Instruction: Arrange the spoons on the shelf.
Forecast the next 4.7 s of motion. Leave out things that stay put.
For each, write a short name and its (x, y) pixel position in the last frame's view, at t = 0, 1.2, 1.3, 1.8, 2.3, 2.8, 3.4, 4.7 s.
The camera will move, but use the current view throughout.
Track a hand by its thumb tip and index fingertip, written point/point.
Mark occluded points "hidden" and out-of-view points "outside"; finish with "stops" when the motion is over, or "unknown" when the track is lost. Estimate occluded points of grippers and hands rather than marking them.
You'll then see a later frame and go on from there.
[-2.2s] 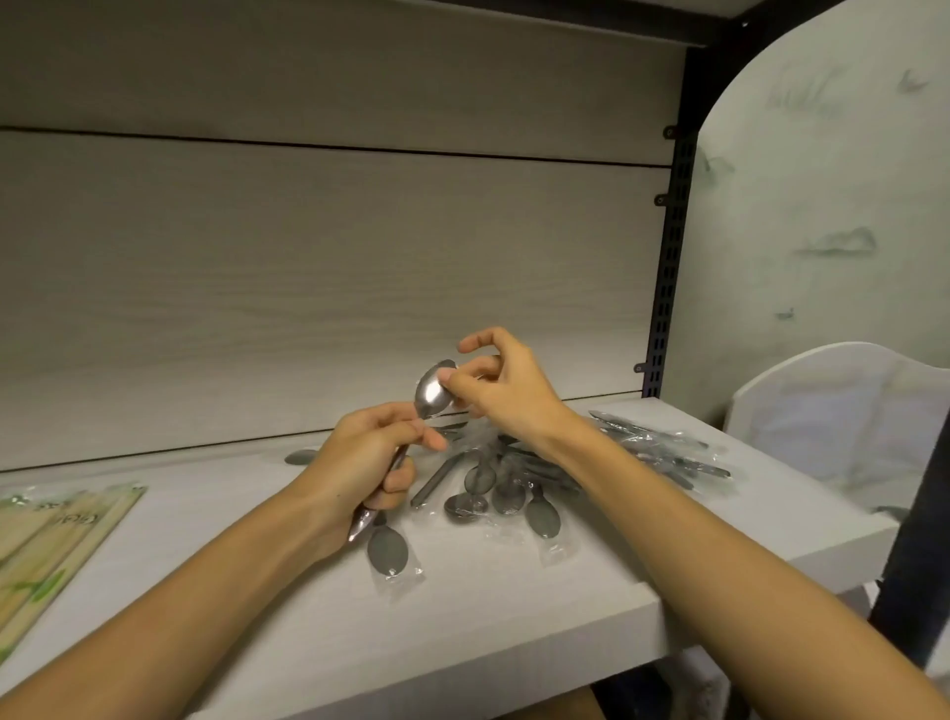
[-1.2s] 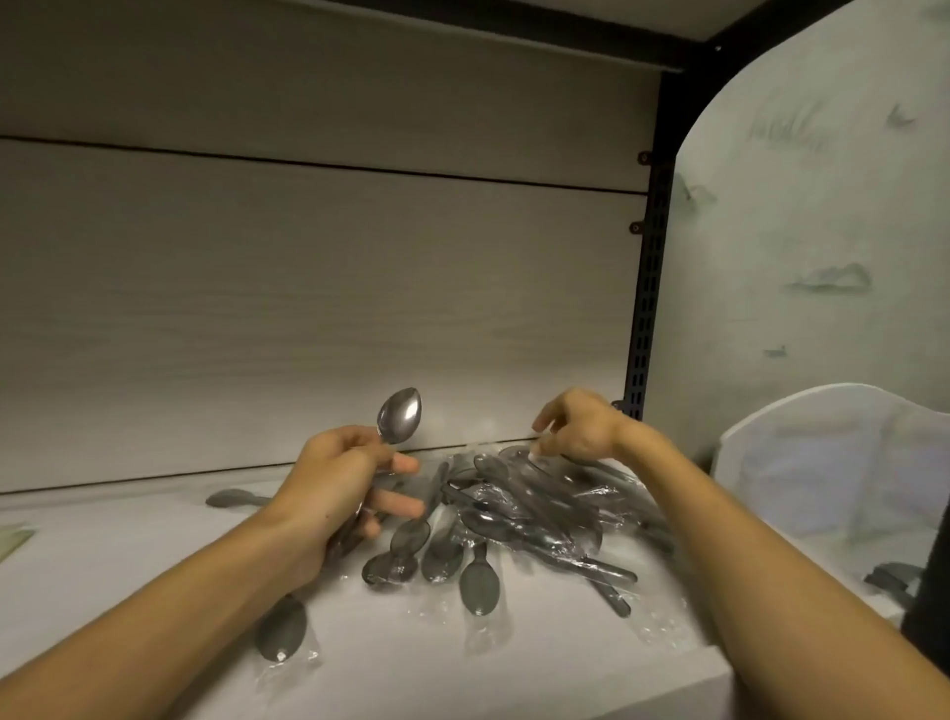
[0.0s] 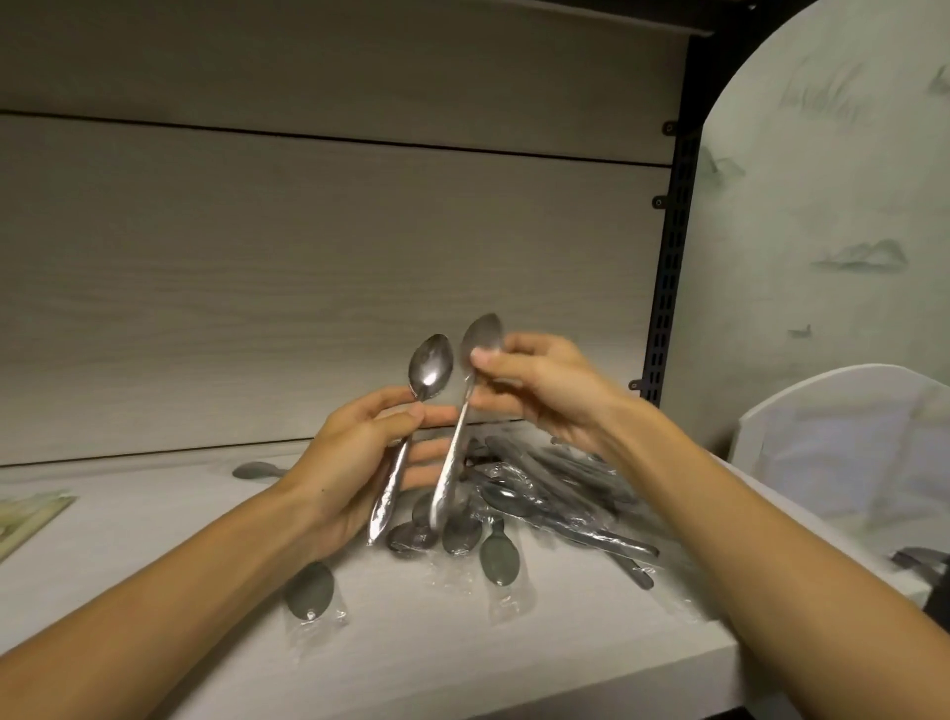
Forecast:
bunch of shiny metal spoons: (405, 438) (388, 451) (386, 448) (407, 451) (395, 450) (389, 454) (413, 451) (378, 450)
shiny metal spoon: hidden (531, 448) (518, 420) (438, 428) hidden hidden hidden hidden
shiny metal spoon: hidden hidden hidden hidden hidden (533, 456) (444, 435) hidden
left hand: (426, 414)/(433, 397) (406, 426)/(404, 453) (402, 427)/(409, 453) (434, 421)/(451, 411) (414, 431)/(426, 442) (408, 433)/(419, 434) (445, 422)/(455, 408) (397, 420)/(410, 431)
right hand: (470, 356)/(477, 361) (483, 428)/(491, 440) (487, 396)/(487, 410) (459, 384)/(464, 376) (462, 433)/(469, 413) (489, 421)/(486, 433) (467, 375)/(475, 375) (520, 372)/(531, 354)

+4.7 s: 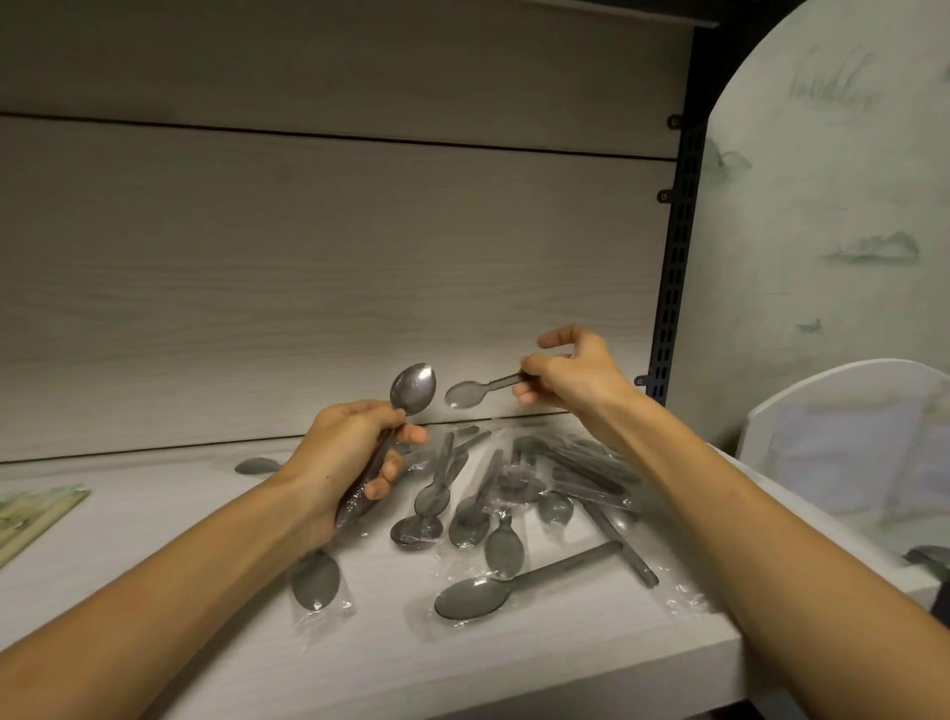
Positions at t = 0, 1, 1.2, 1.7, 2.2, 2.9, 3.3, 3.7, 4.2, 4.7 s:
bunch of shiny metal spoons: (383, 445) (377, 459) (374, 466) (367, 445) (362, 438) (314, 435) (321, 427) (272, 409) (232, 442) (16, 555)
small gray plastic spoon: (502, 383) hidden hidden (414, 438) stops
left hand: (401, 416)/(415, 426) (399, 432)/(410, 436) (393, 440)/(403, 441) (381, 413)/(388, 406) (373, 402)/(383, 403) (312, 410)/(326, 416) (321, 396)/(332, 398) (278, 392)/(289, 387) (248, 429)/(258, 439) (44, 533)/(68, 526)
right hand: (524, 368)/(535, 349) (495, 527)/(454, 497) (498, 507)/(477, 491) (499, 415)/(485, 417) (477, 453)/(471, 461) (486, 446)/(459, 463) (477, 437)/(434, 420) (498, 428)/(451, 435) (468, 385)/(442, 359) (299, 436)/(276, 383)

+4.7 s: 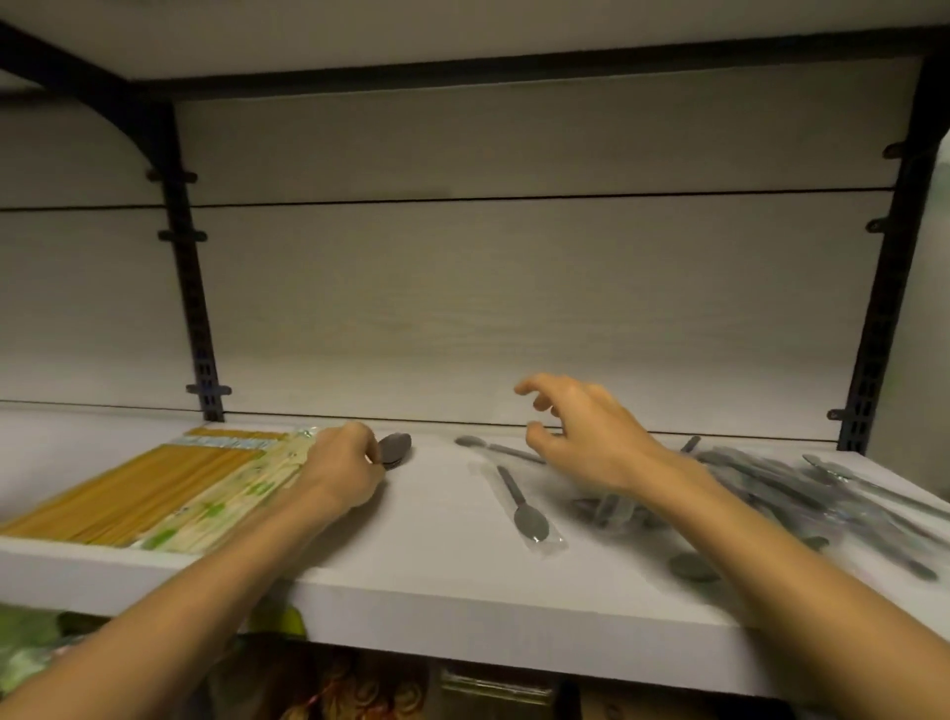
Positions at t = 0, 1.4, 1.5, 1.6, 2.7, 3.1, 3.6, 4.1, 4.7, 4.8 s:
bunch of shiny metal spoons: (361, 468) hidden hidden hidden hidden hidden (377, 453) stops
wrapped gray plastic spoon: (500, 448) (460, 386) (450, 390) (443, 401) (429, 466) stops
wrapped gray plastic spoon: (521, 503) (521, 503) (521, 503) (521, 503) (521, 503) (521, 503) (524, 504) (476, 454) (463, 444) (466, 484)
clear empty plastic wrapper: hidden hidden hidden hidden (561, 428) (578, 420) (589, 451) (544, 454) (517, 487) (518, 486)
left hand: (369, 459)/(378, 458) (450, 397)/(443, 396) (454, 385)/(447, 390) (449, 393)/(440, 392) (432, 440)/(439, 446) (441, 444)/(440, 448) (538, 494)/(541, 490) (475, 454)/(487, 412) (467, 451)/(471, 445) (458, 469)/(473, 480)
right hand: (528, 418)/(512, 379) (485, 408)/(484, 398) (463, 413)/(466, 404) (448, 420)/(451, 416) (564, 397)/(557, 387) (600, 374)/(580, 371) (604, 399)/(592, 389) (550, 404)/(543, 392) (514, 466)/(514, 453) (507, 492)/(511, 476)

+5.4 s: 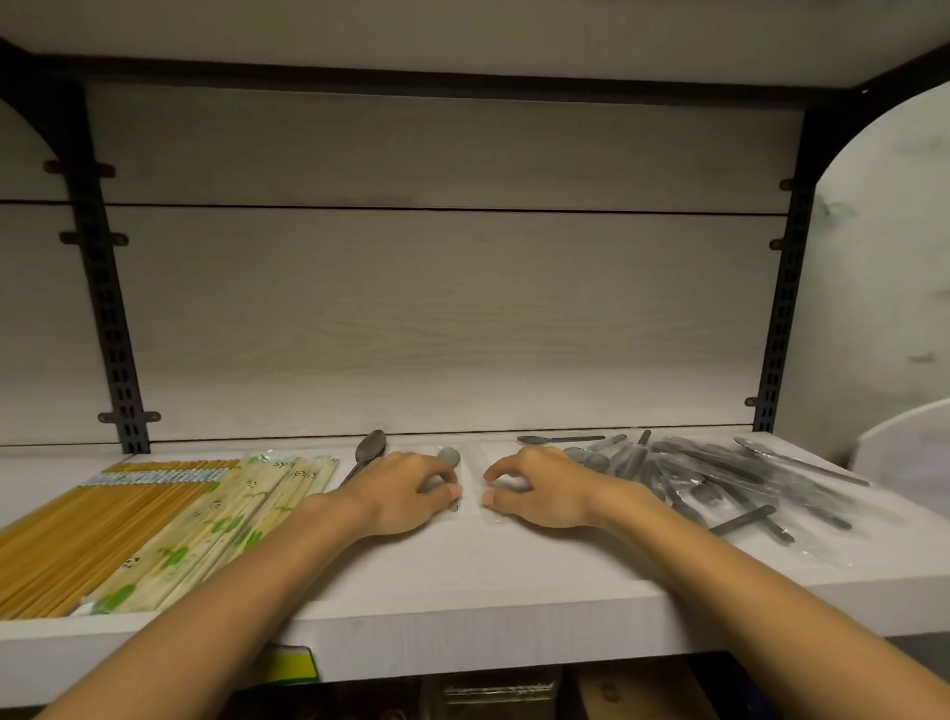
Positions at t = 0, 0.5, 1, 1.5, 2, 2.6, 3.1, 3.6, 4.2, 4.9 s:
large wrapped gray spoon: (720, 528) (720, 528) (720, 528) (720, 528) (727, 537) (760, 446) (663, 453) (495, 498) (419, 538) (433, 529)
wrapped gray plastic spoon: (594, 484) (594, 484) (594, 484) (594, 484) (594, 484) (602, 466) (511, 465) (393, 525) (400, 537) (404, 535)
left hand: (458, 486)/(451, 503) (482, 493)/(449, 494) (435, 461)/(453, 458) (450, 471)/(447, 508) (566, 461)/(564, 464) (606, 453)/(607, 448) (506, 446)/(523, 457) (397, 508)/(399, 493) (410, 498)/(400, 491) (410, 480)/(409, 485)
right hand: (481, 494)/(484, 474) (491, 488)/(490, 471) (539, 468)/(533, 458) (643, 449)/(636, 447) (720, 534)/(699, 514) (733, 431)/(721, 442) (642, 441)/(621, 416) (479, 487)/(475, 475) (436, 497)/(442, 508) (426, 497)/(432, 485)

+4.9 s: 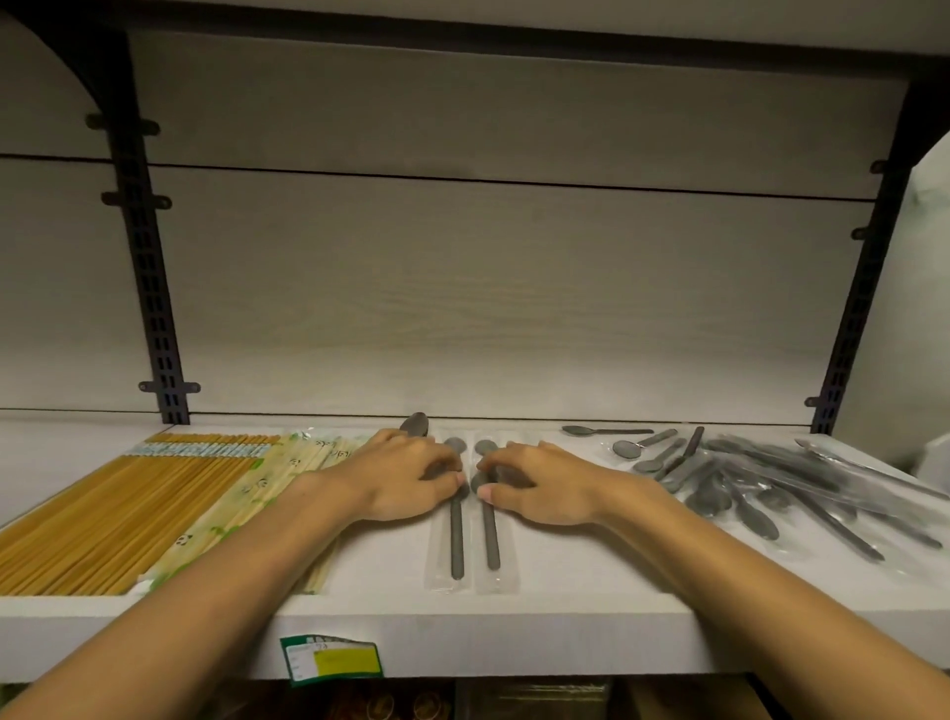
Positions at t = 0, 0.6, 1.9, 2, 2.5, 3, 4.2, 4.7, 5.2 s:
small gray plastic spoon: (606, 430) hidden (598, 379) (591, 376) (525, 457) (524, 465) stops
wrapped gray plastic spoon: hidden hidden hidden hidden hidden hidden (690, 455) (574, 439) (503, 421)
wrapped gray plastic spoon: hidden hidden hidden hidden hidden hidden (811, 507) (744, 485) (656, 408)
left hand: (461, 468)/(457, 473) (475, 451)/(474, 439) (557, 474)/(544, 460) (543, 471)/(529, 452) (491, 439)/(483, 437) (496, 445)/(493, 441) (651, 458)/(672, 442) (549, 457)/(555, 434) (461, 439)/(488, 417)
right hand: (478, 488)/(479, 474) (527, 445)/(520, 423) (600, 369)/(594, 380) (591, 362)/(585, 361) (522, 435)/(515, 441) (537, 431)/(536, 417) (766, 505)/(747, 487) (696, 468)/(676, 467) (640, 379)/(632, 378)

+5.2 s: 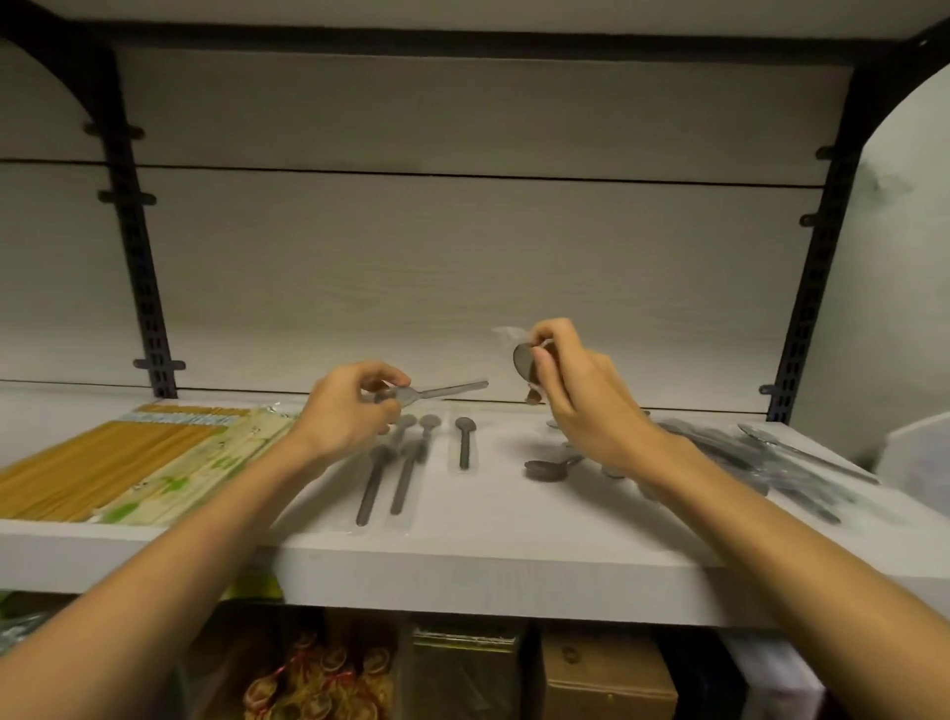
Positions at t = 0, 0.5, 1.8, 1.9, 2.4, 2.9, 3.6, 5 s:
wrapped gray plastic spoon: (427, 393) (404, 385) (392, 375) (395, 377) (396, 375) (471, 414) (481, 444) (485, 441)
wrapped gray plastic spoon: (546, 379) (539, 408) (452, 490) (453, 489) (440, 487) stops
dark glossy spoon: (564, 465) (564, 465) (564, 465) (564, 465) (564, 465) (564, 465) (564, 465) (526, 404)
left hand: (389, 409)/(411, 389) (372, 401)/(385, 380) (367, 361)/(354, 340) (373, 361)/(358, 340) (368, 354)/(349, 333) (463, 374)/(452, 347) (500, 444)/(496, 431) (491, 419)/(504, 407)
right hand: (534, 352)/(527, 351) (506, 401)/(525, 385) (444, 461)/(453, 455) (442, 460)/(453, 449) (428, 461)/(448, 459) (538, 401)/(539, 393) (575, 412)/(569, 411) (584, 405)/(580, 404)

